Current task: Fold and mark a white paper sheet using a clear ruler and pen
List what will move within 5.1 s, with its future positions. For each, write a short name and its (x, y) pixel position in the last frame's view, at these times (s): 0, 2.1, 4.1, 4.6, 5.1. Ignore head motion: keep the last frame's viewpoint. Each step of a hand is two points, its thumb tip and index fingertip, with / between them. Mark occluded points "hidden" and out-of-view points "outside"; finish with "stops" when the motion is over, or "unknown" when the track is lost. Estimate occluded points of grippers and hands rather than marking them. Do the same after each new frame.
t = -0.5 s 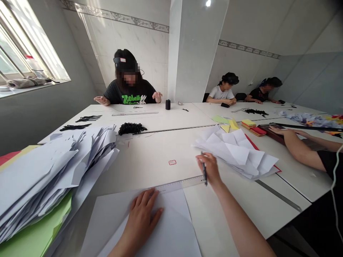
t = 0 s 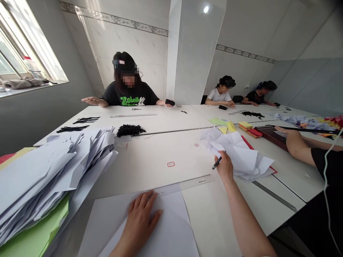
black and grey pen: (218, 162) (191, 209) hidden (194, 191) (198, 189)
clear plastic ruler: (181, 186) (186, 187) hidden (204, 192) (208, 188)
creased white paper sheet: (140, 230) (140, 230) (128, 241) (142, 252) (145, 240)
left hand: (157, 210)/(158, 195) (162, 214)/(162, 198) outside outside outside/(109, 250)
right hand: (216, 157)/(218, 151) (170, 206)/(158, 201) unknown

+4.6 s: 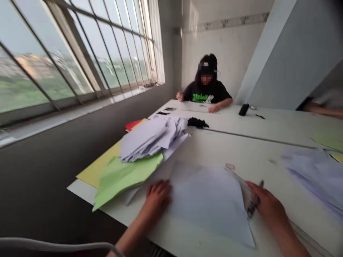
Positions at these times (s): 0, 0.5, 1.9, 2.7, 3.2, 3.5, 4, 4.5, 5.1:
black and grey pen: (255, 199) (262, 201) (308, 219) (250, 214) (247, 220) (246, 225) (252, 247) (270, 250) (239, 224)
clear plastic ruler: (271, 209) (279, 208) (306, 203) (258, 201) (252, 202) (248, 202) (235, 197) (248, 202) (258, 202)
creased white paper sheet: (206, 200) (210, 195) (228, 208) (207, 206) (195, 196) (193, 192) (190, 193) (208, 207) (212, 204)
left hand: (168, 201)/(172, 191) (173, 196)/(177, 188) (218, 215)/(214, 198) (203, 200)/(205, 194) (210, 193)/(208, 186) (219, 206)/(222, 191) (213, 208)/(211, 185) (227, 217)/(223, 194) (224, 204)/(229, 193)
right hand: (256, 197)/(248, 186) (261, 194)/(253, 183) (303, 206)/(293, 194) (252, 203)/(238, 194) unknown

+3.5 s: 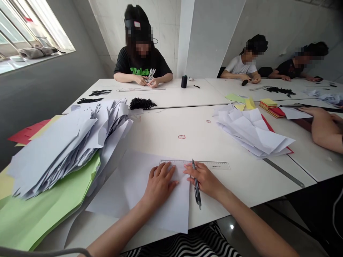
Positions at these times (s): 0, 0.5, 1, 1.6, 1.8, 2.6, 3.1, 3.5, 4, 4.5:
black and grey pen: (196, 183) (202, 196) (211, 189) (192, 186) (195, 176) (196, 171) stops
clear plastic ruler: (195, 165) (186, 166) (195, 165) (201, 161) stops
creased white paper sheet: (146, 188) (145, 190) (166, 191) (169, 186) (168, 187) (169, 192) stops
left hand: (176, 181)/(176, 168) (172, 186)/(166, 167) (183, 187)/(178, 169) (179, 177)/(181, 165) (179, 176)/(180, 164) (179, 180)/(179, 165) stops
right hand: (189, 180)/(183, 174) (195, 192)/(191, 187) (205, 182)/(201, 177) (188, 178)/(181, 179) (192, 170)/(186, 167) (193, 165)/(189, 162) stops

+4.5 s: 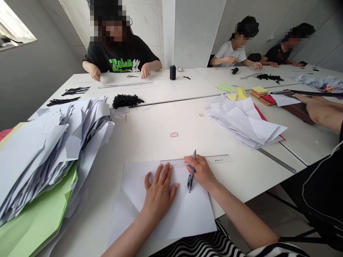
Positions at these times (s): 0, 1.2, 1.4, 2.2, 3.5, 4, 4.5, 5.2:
black and grey pen: (192, 171) (192, 172) (192, 172) (192, 171) (192, 172) (199, 161) (169, 149) (170, 150)
right hand: (189, 165)/(184, 162) (189, 166)/(184, 162) (189, 166)/(184, 162) (189, 165)/(184, 162) (189, 165)/(184, 162) (186, 156)/(180, 153) (156, 157)/(161, 157) (161, 156)/(169, 156)

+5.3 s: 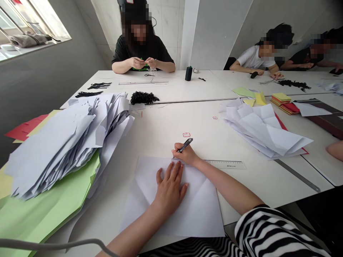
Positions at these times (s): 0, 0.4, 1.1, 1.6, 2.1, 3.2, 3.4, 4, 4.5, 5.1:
black and grey pen: (183, 148) (187, 151) (198, 159) (196, 170) (195, 179) (193, 173) (191, 173) stops
clear plastic ruler: (209, 164) (209, 164) (208, 165) (197, 170) (186, 174) (184, 169) (184, 168) (187, 166) stops
creased white paper sheet: (174, 196) (174, 196) (174, 196) (174, 196) (161, 201) (180, 205) (180, 205) stops

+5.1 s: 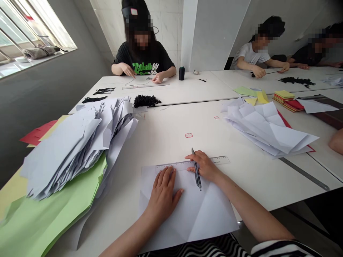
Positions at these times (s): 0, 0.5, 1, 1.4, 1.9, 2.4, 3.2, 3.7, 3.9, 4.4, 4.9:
black and grey pen: (196, 170) (196, 170) (197, 170) (197, 170) (196, 170) (203, 164) (166, 153) stops
right hand: (189, 169)/(186, 159) (188, 169)/(186, 159) (189, 169)/(186, 159) (189, 169)/(186, 159) (189, 169)/(186, 159) (192, 157)/(186, 152) (156, 161)/(163, 161) stops

